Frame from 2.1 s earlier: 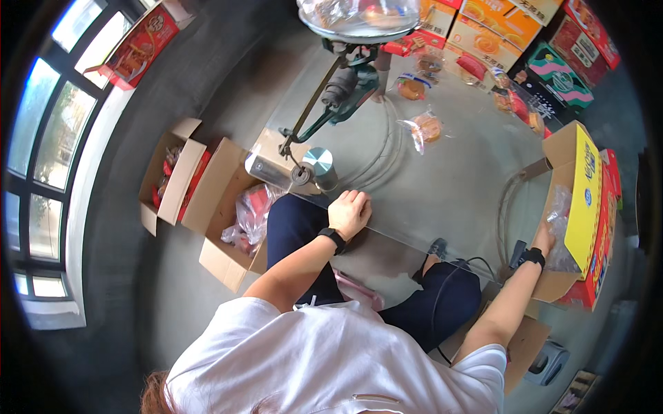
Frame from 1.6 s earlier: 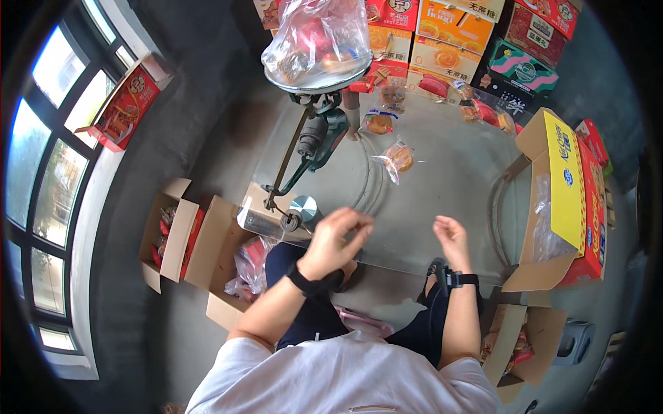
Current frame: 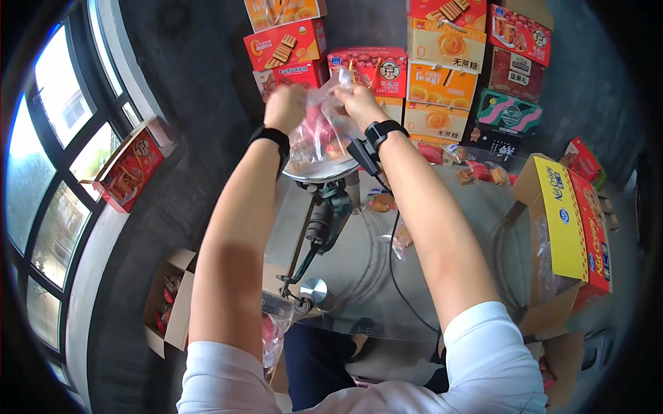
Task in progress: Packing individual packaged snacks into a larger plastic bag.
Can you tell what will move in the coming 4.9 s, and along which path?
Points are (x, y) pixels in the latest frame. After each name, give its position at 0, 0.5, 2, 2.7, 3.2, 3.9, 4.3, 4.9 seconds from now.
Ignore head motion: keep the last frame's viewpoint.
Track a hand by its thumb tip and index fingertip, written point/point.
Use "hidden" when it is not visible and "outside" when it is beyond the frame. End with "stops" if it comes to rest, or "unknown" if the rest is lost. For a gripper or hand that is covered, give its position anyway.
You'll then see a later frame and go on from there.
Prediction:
clear plastic bag filled with assorted snacks: (319, 129) (376, 197) (432, 325) (419, 314) (410, 321) (342, 387) (328, 396) (244, 319)
left hand: (300, 97)/(304, 95) outside (428, 318)/(423, 303) (408, 315)/(403, 322) (426, 337)/(428, 307) outside/(391, 400) (316, 399)/(313, 384) (231, 311)/(231, 306)
right hand: (332, 93)/(328, 91) (474, 7)/(455, 5) (453, 332)/(451, 305) (461, 304)/(467, 299) (461, 314)/(462, 307) (378, 390)/(380, 379) outside/(304, 413) (379, 369)/(376, 361)

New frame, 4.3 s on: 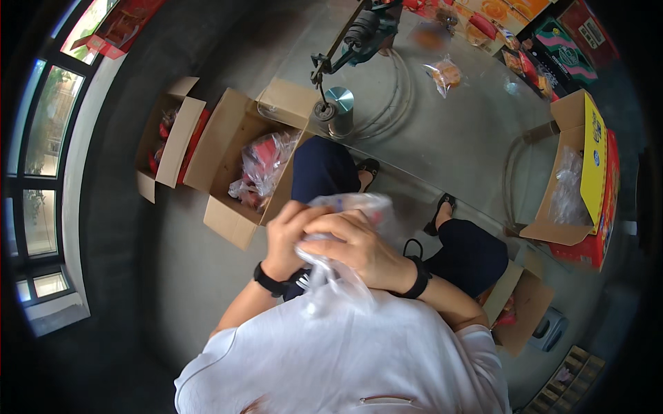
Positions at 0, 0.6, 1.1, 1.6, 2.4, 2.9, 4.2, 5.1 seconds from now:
clear plastic bag filled with assorted snacks: (347, 223) (246, 135) (289, 151) stops
clear plastic bag: hidden hidden hidden (556, 205) (491, 153) (484, 200) (506, 206) (489, 184)
left hand: (325, 230)/(325, 207) (231, 129)/(232, 125) (250, 138)/(247, 133) (483, 144)/(485, 138) (477, 149)/(482, 134) (451, 148)/(458, 142) (433, 163)/(429, 135) (410, 149)/(417, 141)
right hand: (325, 259)/(313, 245) (400, 206)/(400, 193) (523, 158)/(532, 157) (562, 170)/(567, 185) (473, 195)/(477, 180) (507, 190)/(514, 173) (510, 201)/(516, 207) (509, 202)/(510, 204)

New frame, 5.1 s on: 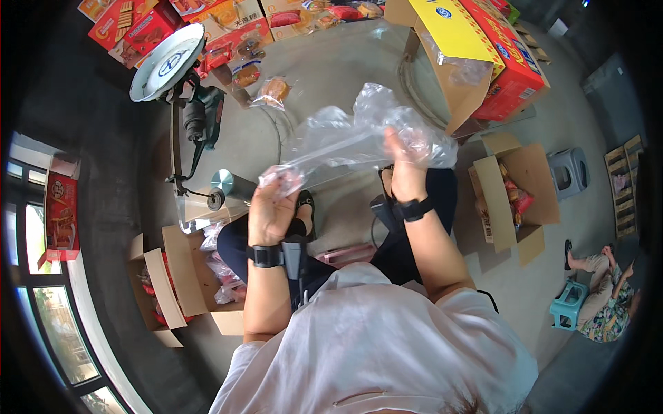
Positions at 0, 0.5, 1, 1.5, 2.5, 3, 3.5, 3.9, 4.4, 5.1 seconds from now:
clear plastic bag: (357, 140) (318, 142) (294, 188) (319, 183) (310, 177) (331, 173) (321, 157) (316, 160) (323, 159) (310, 140)
left hand: (276, 177)/(277, 166) (235, 167)/(245, 171) (317, 254)/(322, 255) (257, 232)/(255, 215) (232, 184)/(238, 184) (271, 221)/(269, 193) (280, 177)/(249, 150) (287, 178)/(260, 147) (286, 178)/(265, 146) (305, 166)/(309, 139)
right hand: (390, 134)/(396, 133) (381, 156)/(408, 114) (352, 156)/(350, 119) (382, 138)/(383, 129) (380, 160)/(375, 155) (406, 115)/(404, 133) (375, 140)/(379, 112) (351, 146)/(351, 139) (329, 180)/(326, 172) (328, 169)/(316, 125)

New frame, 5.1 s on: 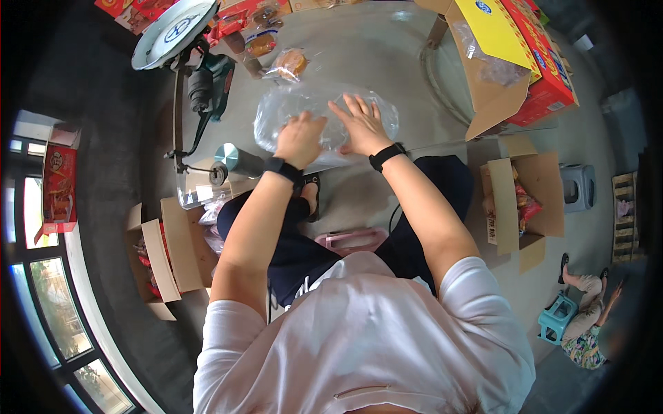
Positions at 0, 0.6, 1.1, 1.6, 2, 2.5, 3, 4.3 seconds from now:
clear plastic bag: (325, 120) (317, 131) (331, 120) (321, 130) (321, 133) (319, 125) (319, 125) (318, 141)
round bun in clear wrapper with blue stripe: (291, 63) (291, 63) (294, 66) (333, 90) (347, 126) (335, 138) (328, 139) (339, 129)
left hand: (318, 148)/(324, 119) (319, 165)/(312, 119) (325, 161)/(319, 116) (323, 161)/(313, 119) (300, 148)/(301, 119) (332, 157)/(310, 119) (330, 149)/(318, 130) (296, 125)/(304, 125)
right hand: (342, 152)/(332, 104) (319, 98)/(319, 74) (291, 86)/(285, 61) (341, 92)/(338, 71) (355, 129)/(354, 109) (339, 151)/(339, 122) (335, 145)/(335, 125) (343, 138)/(356, 113)

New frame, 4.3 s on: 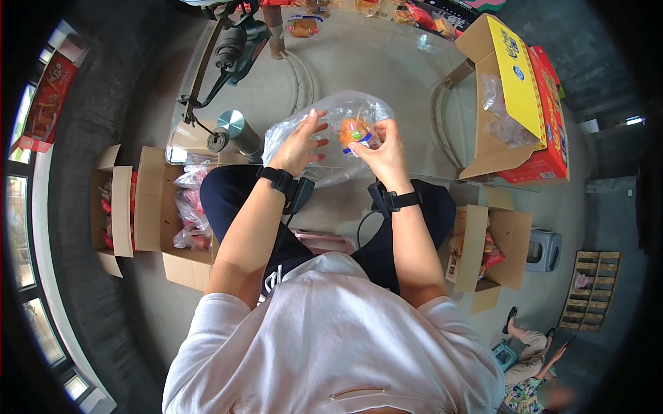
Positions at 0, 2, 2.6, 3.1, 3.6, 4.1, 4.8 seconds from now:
clear plastic bag: (329, 138) (339, 132) (344, 106) (341, 114) (343, 116) (347, 124) (347, 124)
round bun in clear wrapper with blue stripe: (354, 134) (358, 126) (378, 99) (379, 95) (382, 98) (402, 87) (402, 87)
round bun in clear wrapper with blue stripe: (317, 1) (317, 1) (317, 1) (317, 1) (316, 11) (396, 28) (405, 66)
left hand: (315, 115)/(319, 118) (334, 154)/(331, 109) (340, 124)/(336, 94) (328, 24)/outside (317, 21)/outside (383, 21)/(375, 7) (389, 78)/(373, 54)
right hand: (356, 143)/(375, 124) (351, 149)/(350, 118) (369, 122)/(371, 89) (361, 101)/(364, 89) (365, 93)/(368, 84) (396, 70)/(393, 53) (410, 66)/(406, 49)

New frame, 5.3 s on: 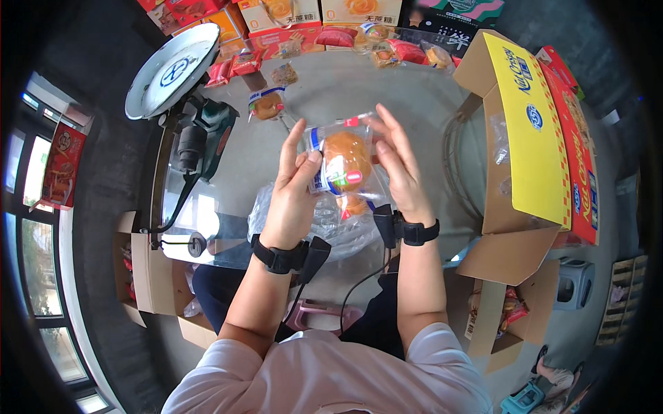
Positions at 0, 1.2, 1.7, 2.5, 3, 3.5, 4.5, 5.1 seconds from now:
round bun in clear wrapper with blue stripe: (345, 160) (352, 166) (261, 168) (310, 218) stops
rectangular grain snack in clear wrapper: (290, 48) (290, 48) (290, 48) (290, 48) (290, 48) (290, 48) (342, 93) (360, 105)
left hand: (316, 157)/(307, 128) (292, 146)/(338, 147) (219, 187)/(241, 149) (295, 223)/(301, 201) (315, 188)/(312, 164) (292, 97)/(285, 85) (343, 118)/(338, 97) (359, 130)/(345, 94)
right hand: (375, 151)/(377, 113) (350, 190)/(365, 144) (357, 191)/(356, 160) (339, 212)/(333, 185) (332, 212)/(326, 187) (342, 208)/(341, 192) (351, 183)/(357, 170) (374, 154)/(385, 137)

